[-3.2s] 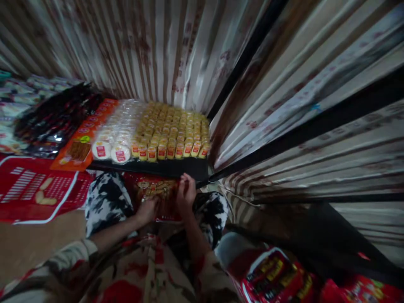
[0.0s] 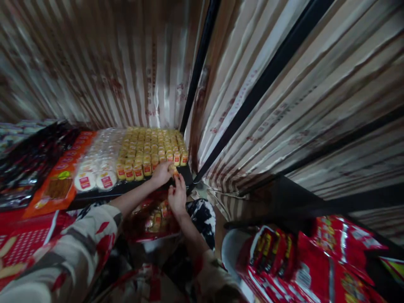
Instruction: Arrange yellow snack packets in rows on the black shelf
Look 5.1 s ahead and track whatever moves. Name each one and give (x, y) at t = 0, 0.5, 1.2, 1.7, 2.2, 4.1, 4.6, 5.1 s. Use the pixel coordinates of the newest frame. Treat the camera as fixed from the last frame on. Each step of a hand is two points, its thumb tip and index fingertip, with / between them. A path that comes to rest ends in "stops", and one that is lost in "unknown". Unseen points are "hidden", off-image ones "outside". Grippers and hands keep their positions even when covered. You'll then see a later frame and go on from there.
yellow snack packet with red label: (172, 170) (177, 161) stops
left hand: (171, 170)/(173, 164) (177, 162)/(179, 158) (177, 167)/(179, 164) (171, 172)/(176, 165) (172, 175)/(178, 164) unknown
right hand: (172, 187)/(174, 176) (176, 178)/(178, 166) (177, 176)/(177, 165) (185, 171)/(188, 162) (184, 170)/(185, 159) (153, 221)/(149, 222) (157, 208)/(155, 207) (161, 206)/(161, 209)

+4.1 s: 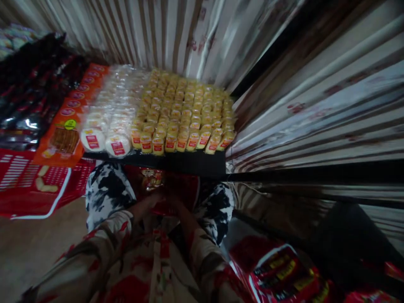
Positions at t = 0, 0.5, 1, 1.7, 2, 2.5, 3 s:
yellow snack packet with red label: hidden hidden (170, 190) (182, 183) (194, 166) (205, 146) (206, 142)
right hand: (165, 194)/(161, 192) (172, 185)/(170, 182) (178, 190)/(176, 190) (189, 195)/(191, 189) (198, 186)/(198, 174) (201, 169)/(203, 153) (203, 166)/(203, 149)

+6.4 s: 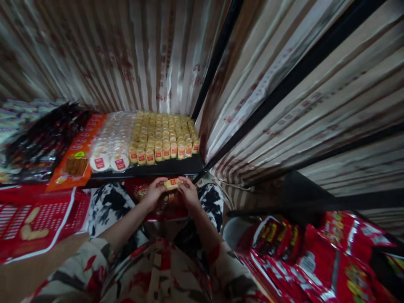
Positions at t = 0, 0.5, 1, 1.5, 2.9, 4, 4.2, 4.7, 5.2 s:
yellow snack packet with red label: (172, 183) (181, 184) (186, 166) (196, 152) (196, 147) stops
left hand: (168, 188)/(167, 180) (180, 186)/(178, 181) (190, 173)/(187, 169) (194, 158)/(194, 156) (193, 157)/(196, 156) (169, 201)/(173, 200) unknown
right hand: (179, 182)/(179, 179) (187, 182)/(187, 176) (188, 176)/(194, 167) (192, 169)/(198, 156) (194, 159)/(195, 152) unknown

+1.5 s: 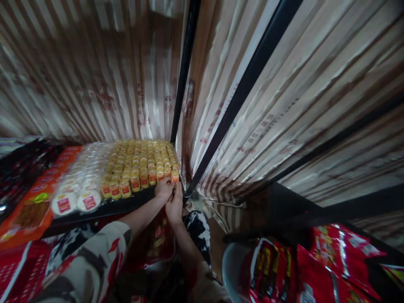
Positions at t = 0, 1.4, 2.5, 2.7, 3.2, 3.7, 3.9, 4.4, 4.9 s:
yellow snack packet with red label: hidden hidden hidden hidden hidden hidden hidden (152, 230) (153, 209)
left hand: (174, 184)/(173, 181) (173, 182)/(176, 180) (150, 238)/(155, 235) unknown
right hand: (172, 196)/(177, 181) (175, 184)/(175, 176) unknown

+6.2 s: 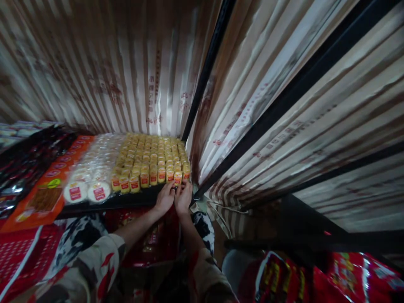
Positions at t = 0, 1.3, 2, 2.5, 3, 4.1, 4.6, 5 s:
left hand: (172, 190)/(176, 181) (168, 187)/(169, 177) (156, 214)/(163, 212) (146, 242)/(144, 242) (143, 243)/(150, 240) (151, 234)/(152, 221) (149, 225)/(151, 224) (147, 218)/(146, 212)
right hand: (181, 187)/(181, 181) (183, 190)/(186, 176) (174, 206)/(173, 197) (150, 244)/(150, 245) (153, 236)/(152, 237) (162, 210)/(160, 213) (160, 209)/(159, 207) (163, 212)/(162, 212)

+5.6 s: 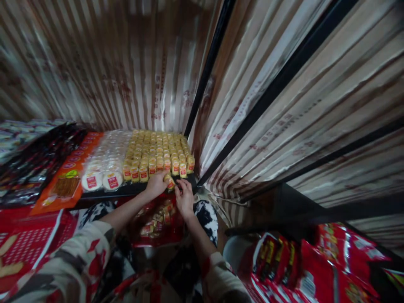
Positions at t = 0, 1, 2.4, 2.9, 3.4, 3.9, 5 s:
yellow snack packet with red label: (169, 181) (174, 172) (176, 166) stops
left hand: (167, 180)/(169, 173) (173, 173)/(174, 166) (168, 170)/(169, 169) (172, 176)/(175, 173) (177, 179)/(184, 172) stops
right hand: (179, 188)/(177, 181) (185, 179)/(182, 172) (187, 178)/(182, 172) (186, 179)/(183, 171) (187, 180)/(183, 172) (188, 170)/(195, 163) (188, 169)/(191, 162)

